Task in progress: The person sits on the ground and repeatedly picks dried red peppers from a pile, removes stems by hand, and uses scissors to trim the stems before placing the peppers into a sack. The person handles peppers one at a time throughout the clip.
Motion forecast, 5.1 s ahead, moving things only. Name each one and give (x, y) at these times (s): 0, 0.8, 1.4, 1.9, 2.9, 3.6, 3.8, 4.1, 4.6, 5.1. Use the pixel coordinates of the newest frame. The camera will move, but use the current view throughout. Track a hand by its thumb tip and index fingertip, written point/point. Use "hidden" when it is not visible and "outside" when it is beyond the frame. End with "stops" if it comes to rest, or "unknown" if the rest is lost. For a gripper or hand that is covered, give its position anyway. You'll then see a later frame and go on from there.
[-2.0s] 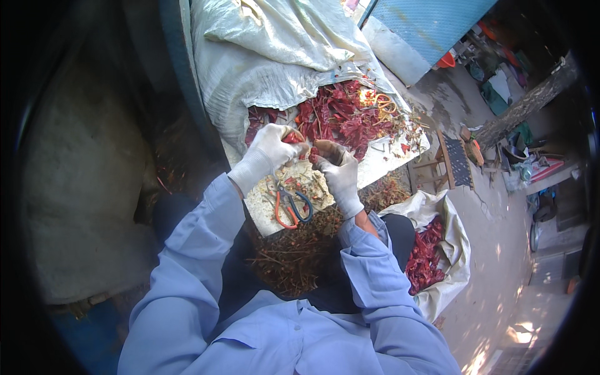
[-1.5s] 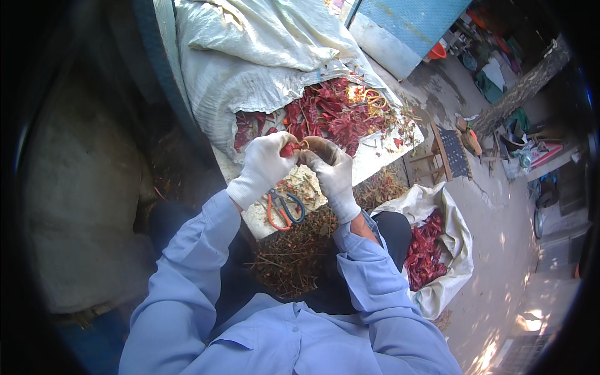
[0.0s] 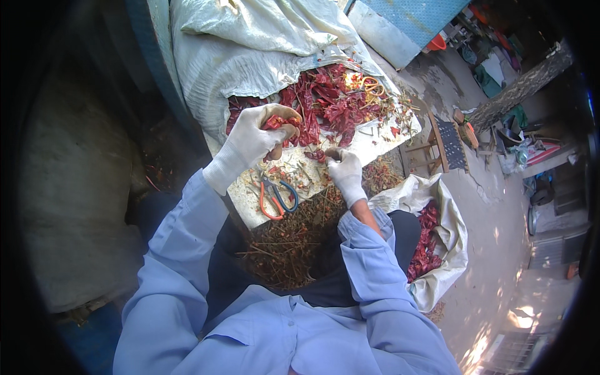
handful of dried red peppers: (279, 124) (282, 136) (291, 147) (298, 157) (284, 142) (295, 148) (288, 137) (277, 132) (291, 137) (294, 144)
left hand: (293, 131)/(296, 123) (290, 144)/(290, 135) (301, 159)/(299, 149) (307, 164)/(310, 153) (294, 152)/(291, 141) (295, 157)/(301, 141) (288, 146)/(295, 133) (279, 138)/(285, 125) (290, 148)/(301, 123) (301, 157)/(307, 139)
right hand: (327, 157)/(327, 153) (315, 155)/(317, 148) (308, 157)/(306, 148) (321, 150)/(316, 151) (325, 158)/(328, 157) (317, 151)/(313, 144) (325, 141)/(327, 141) (316, 148)/(321, 149) (331, 141)/(326, 138) (324, 150)/(317, 143)

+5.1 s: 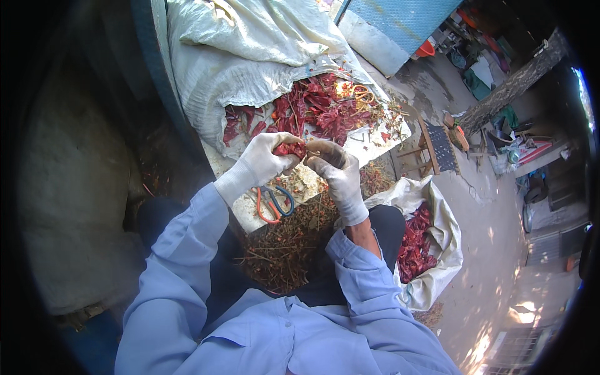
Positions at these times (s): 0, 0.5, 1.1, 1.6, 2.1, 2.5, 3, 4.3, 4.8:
handful of dried red peppers: (289, 150) (302, 165) (429, 180) hidden hidden hidden hidden hidden hidden
handful of dried red peppers: hidden hidden hidden hidden hidden hidden (319, 154) (306, 164) (259, 106)
left hand: (296, 162)/(301, 145) (309, 174)/(316, 158) (425, 193)/(436, 176) (393, 143)/(394, 144) (275, 149)/(284, 143) (290, 151)/(294, 148) (316, 158)/(318, 153) (314, 176)/(308, 166) (273, 115)/(270, 110)
right hand: (318, 154)/(311, 148) (335, 152)/(322, 155) (335, 142)/(349, 130) (307, 170)/(304, 167) (327, 175)/(324, 172) (323, 173)/(321, 172) (327, 158)/(328, 154) (332, 155)/(322, 155) (289, 156)/(293, 155)

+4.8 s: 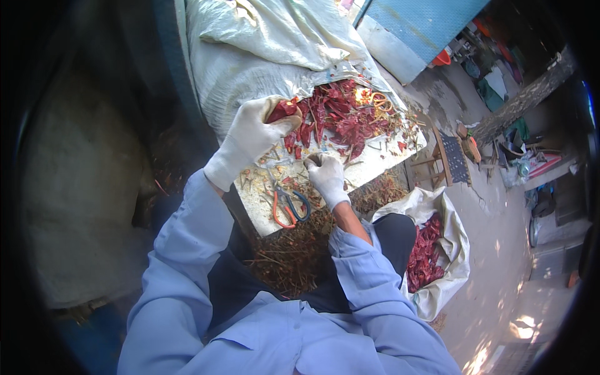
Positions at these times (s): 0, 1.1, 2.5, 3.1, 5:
scissors with orange and blue handles: (287, 202) (287, 202) (287, 202) (287, 202) (308, 187)
handful of dried red peppers: (283, 111) (311, 148) (302, 152) (305, 172) (282, 132)
left hand: (298, 120)/(295, 115) (303, 160)/(299, 143) (310, 166)/(308, 164) (307, 174)/(312, 165) (292, 143)/(287, 146)
right hand: (307, 161)/(310, 160) (317, 147)/(310, 142) (323, 154)/(319, 150) (325, 155)/(316, 155) (304, 191)/(304, 183)

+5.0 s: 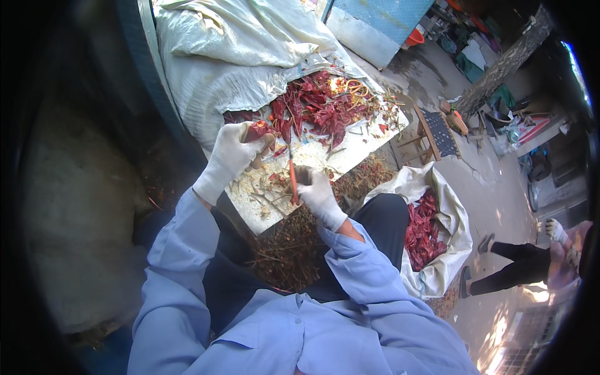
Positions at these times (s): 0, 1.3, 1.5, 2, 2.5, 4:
scissors with orange and blue handles: (293, 180) (299, 186) (276, 193) (264, 190) (274, 193) (274, 193)
handful of dried red peppers: (259, 130) (256, 127) (239, 117) (244, 125) (239, 116) (264, 127)
left hand: (270, 138)/(265, 143) (270, 130)/(267, 137) (253, 119)/(255, 121) (255, 127)/(257, 121) (259, 122)/(260, 117) (278, 127)/(277, 122)
right hand: (290, 184)/(289, 177) (288, 174)/(291, 180) (272, 184)/(280, 191) (262, 194)/(270, 192) (283, 171)/(285, 172) (271, 155)/(272, 150)

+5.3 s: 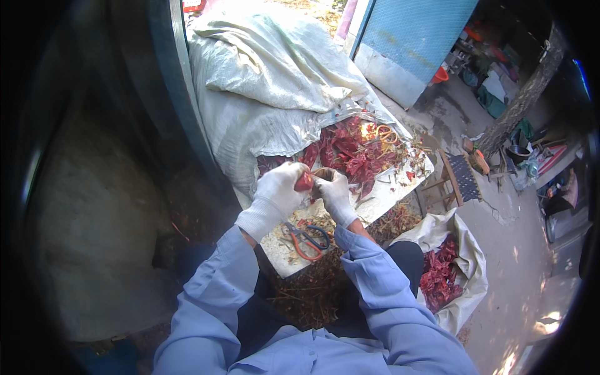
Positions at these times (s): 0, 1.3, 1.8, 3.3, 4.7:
handful of dried red peppers: (304, 181) (305, 190) (313, 209) (312, 184) (311, 182)
left hand: (306, 189)/(304, 172) (312, 196)/(313, 195) (321, 206)/(326, 200) (320, 193)/(323, 179) (317, 190)/(315, 176)
right hand: (310, 177)/(312, 177) (327, 188)/(326, 183) (328, 177)/(323, 177) (342, 192)/(339, 194) (354, 170)/(352, 165)

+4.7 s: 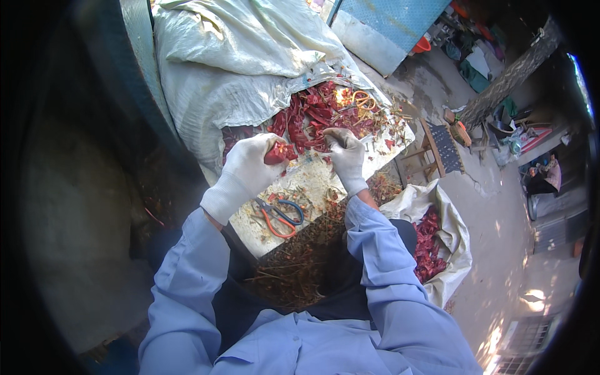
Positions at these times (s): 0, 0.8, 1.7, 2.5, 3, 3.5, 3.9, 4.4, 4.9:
handful of dried red peppers: (278, 153) (290, 169) (271, 165) (271, 150) (268, 148) (270, 147) (283, 161) (286, 183) (292, 190)
left hand: (285, 162)/(283, 147) (303, 179)/(300, 164) (271, 171)/(270, 157) (284, 158)/(281, 149) (285, 156)/(280, 145) (289, 157)/(288, 145) (299, 175)/(298, 157) (290, 189)/(297, 175) (298, 191)/(304, 177)
right hand: (328, 138)/(325, 132) (312, 159)/(308, 156) (294, 167)/(301, 163) (289, 165)/(292, 156) (295, 164)/(295, 155) (305, 155)/(301, 147) (307, 161)/(306, 156) (310, 163)/(302, 165) (316, 167)/(308, 165)

